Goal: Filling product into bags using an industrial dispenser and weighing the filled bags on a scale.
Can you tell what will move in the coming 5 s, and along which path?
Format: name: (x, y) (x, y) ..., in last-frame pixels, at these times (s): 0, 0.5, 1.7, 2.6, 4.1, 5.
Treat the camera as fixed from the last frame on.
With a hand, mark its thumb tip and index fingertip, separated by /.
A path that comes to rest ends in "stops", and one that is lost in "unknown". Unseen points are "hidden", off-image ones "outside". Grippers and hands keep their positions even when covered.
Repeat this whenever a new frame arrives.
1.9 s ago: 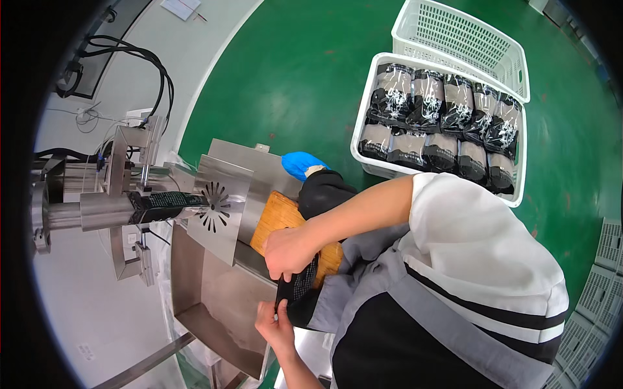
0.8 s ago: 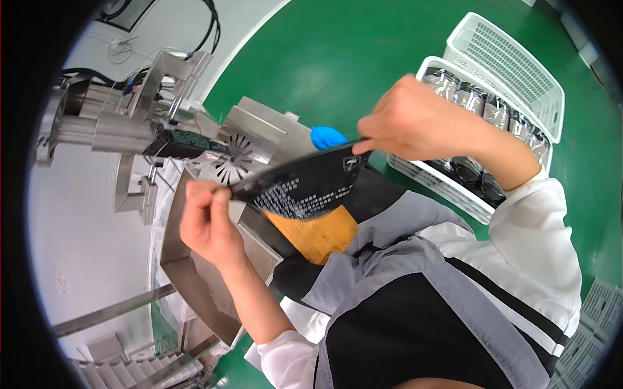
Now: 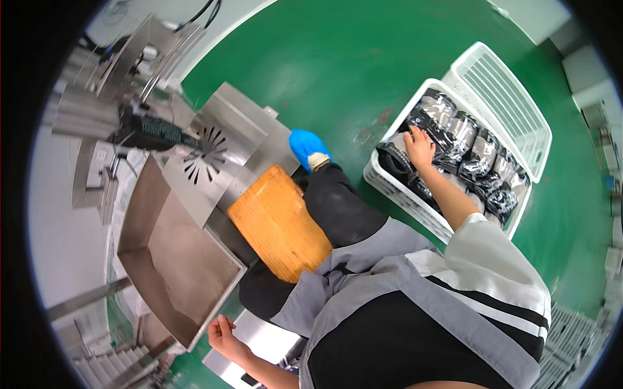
black printed pouch with clear window: hidden outside outside (223, 282) (253, 240) (195, 232)
left hand: (221, 317)/(227, 321) (311, 343)/(291, 360) outside (256, 270)/(259, 287) (208, 236)/(197, 235) (191, 192)/(194, 195)
right hand: (409, 136)/(415, 128) (405, 110)/(405, 102) (286, 320)/(269, 317) (265, 279)/(268, 270) (276, 234)/(260, 218) (252, 170)/(264, 154)

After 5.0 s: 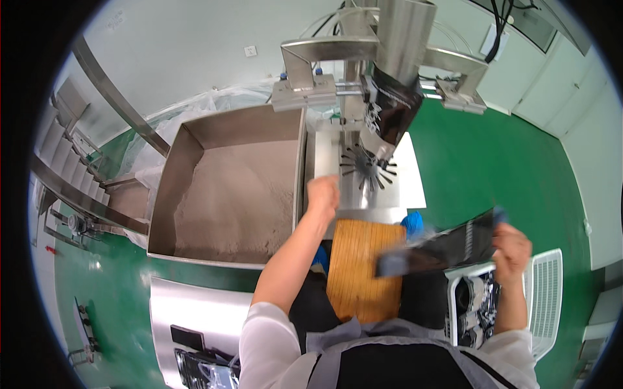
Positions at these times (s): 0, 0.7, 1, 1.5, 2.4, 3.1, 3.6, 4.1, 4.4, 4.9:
black printed pouch with clear window: (389, 115) (376, 130) (385, 154) (387, 260) (396, 263) stops
black printed pouch with clear window: (443, 248) (420, 212) (442, 231) (475, 324) (400, 128) (390, 110) (393, 124) (383, 111) stops
left hand: (337, 177)/(337, 183) (360, 181)/(340, 156) (385, 201)/(352, 171) (386, 287)/(357, 262) (380, 107)/(371, 106) (307, 122)/(314, 121) (391, 171)/(387, 146) (368, 202)/(369, 185) (307, 190)/(299, 181) (382, 303)/(357, 265)
right hand: (486, 248)/(492, 244) (388, 149)/(399, 142) (397, 154)/(404, 165) (409, 286)/(412, 281) (422, 131)/(432, 109) (398, 128)/(403, 140) (435, 179)/(434, 178) (453, 250)/(454, 251) (455, 269)/(455, 269) (373, 249)/(357, 242)

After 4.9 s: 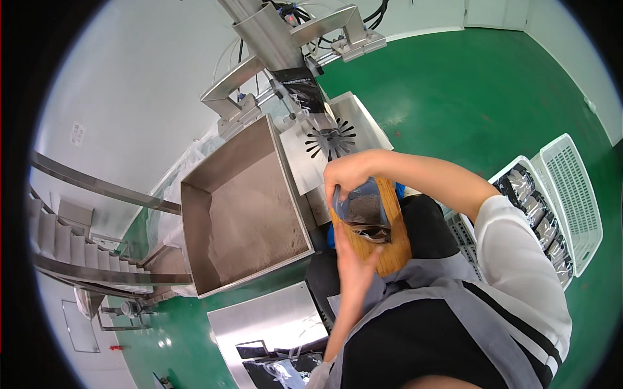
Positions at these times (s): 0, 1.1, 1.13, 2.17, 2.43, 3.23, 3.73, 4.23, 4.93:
black printed pouch with clear window: (363, 210) (348, 219) (347, 216) (355, 226) (359, 229) (488, 229) (526, 242) (508, 229) hidden
left hand: (379, 249)/(341, 223) (328, 248)/(332, 251) (330, 248)/(332, 252) (338, 244)/(337, 245) (332, 255)/(332, 256) (423, 181)/(414, 188) (394, 192)/(389, 188) (293, 344)/(280, 347) (349, 371)/(320, 372)
right hand: (347, 205)/(333, 205) (368, 184)/(365, 194) (368, 182)/(366, 194) (357, 187)/(364, 196) (368, 190)/(372, 198) (503, 243)/(509, 240) (551, 210)/(546, 219) (516, 205)/(518, 198) (319, 253)/(313, 249)

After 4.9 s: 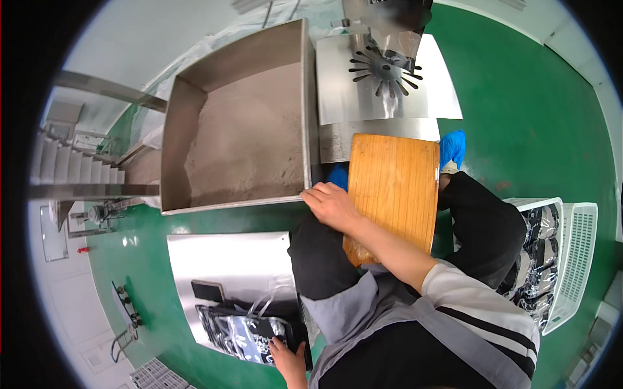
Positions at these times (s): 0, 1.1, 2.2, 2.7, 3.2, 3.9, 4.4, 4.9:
black printed pouch with clear window: (251, 336) (251, 336) (243, 356) (339, 211) (450, 187) (480, 204) (507, 238) (501, 200)
left hand: (306, 347)/(274, 339) (300, 342)/(267, 338) (230, 364)/(232, 367) (453, 240)/(432, 237) (477, 213)/(461, 218) (502, 307)/(500, 303) (486, 152)/(465, 147) (409, 106)/(418, 119)
right hand: (314, 206)/(307, 197) (429, 123)/(428, 118) (418, 166)/(411, 147) (462, 252)/(454, 228) (520, 170)/(524, 160) (422, 155)/(439, 131) (439, 231)/(464, 177) (550, 306)/(557, 298)

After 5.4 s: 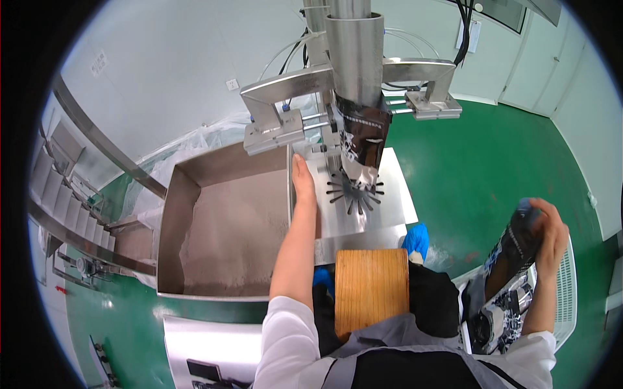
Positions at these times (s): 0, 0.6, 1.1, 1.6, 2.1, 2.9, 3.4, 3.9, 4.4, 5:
black printed pouch with clear window: (361, 139) (352, 154) (381, 242) (379, 295) (381, 301) stops
black printed pouch with clear window: (508, 255) (399, 219) (467, 331) (480, 263) (447, 228) (425, 197) (370, 160) (369, 159) (365, 160) (371, 148)
left hand: (298, 157)/(305, 158) (370, 197)/(342, 171) (388, 274)/(352, 254) (353, 308)/(357, 286) (380, 108)/(329, 96) (354, 132)/(372, 127) (346, 138)/(347, 131) (347, 139)/(349, 130) (333, 173)/(327, 166) (326, 166)/(329, 157)
right hand: (544, 221)/(535, 205) (364, 150)/(380, 150) (395, 286)/(418, 286) (426, 263)/(426, 261) (421, 201)/(422, 197) (387, 131)/(392, 137) (384, 141)/(398, 131) (363, 180)/(374, 182) (381, 165)/(385, 167) (388, 157)/(395, 164)

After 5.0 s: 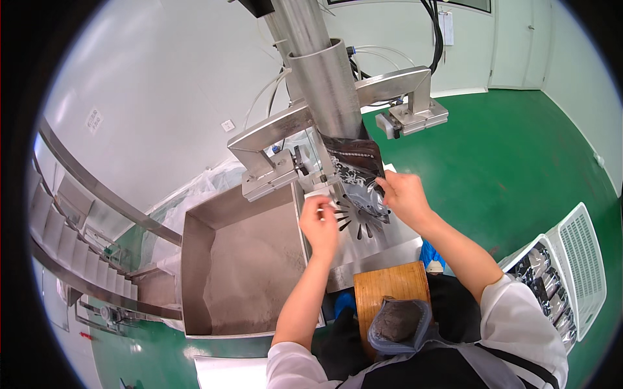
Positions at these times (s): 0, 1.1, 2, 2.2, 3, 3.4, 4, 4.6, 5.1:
black printed pouch with clear window: (400, 325) (400, 325) (392, 327) (388, 322) (386, 314) (378, 324) (380, 318) (389, 345) (480, 348)
black printed pouch with clear window: (360, 178) (348, 175) (344, 164) stops
left hand: (323, 203)/(323, 194) (297, 212)/(307, 214) (398, 356)/(387, 353) (385, 350)/(378, 348) (367, 349)/(367, 362) (392, 298)/(389, 297) (376, 325)/(374, 326) (359, 345)/(355, 349) (489, 332)/(481, 336)
right hand: (379, 183)/(388, 188) (365, 190)/(375, 195) (397, 280)/(384, 271) (410, 309)/(396, 304) (410, 281)/(408, 291) (405, 287)/(404, 298) (397, 279)/(395, 288) (423, 343)/(420, 336) (514, 371)/(522, 364)

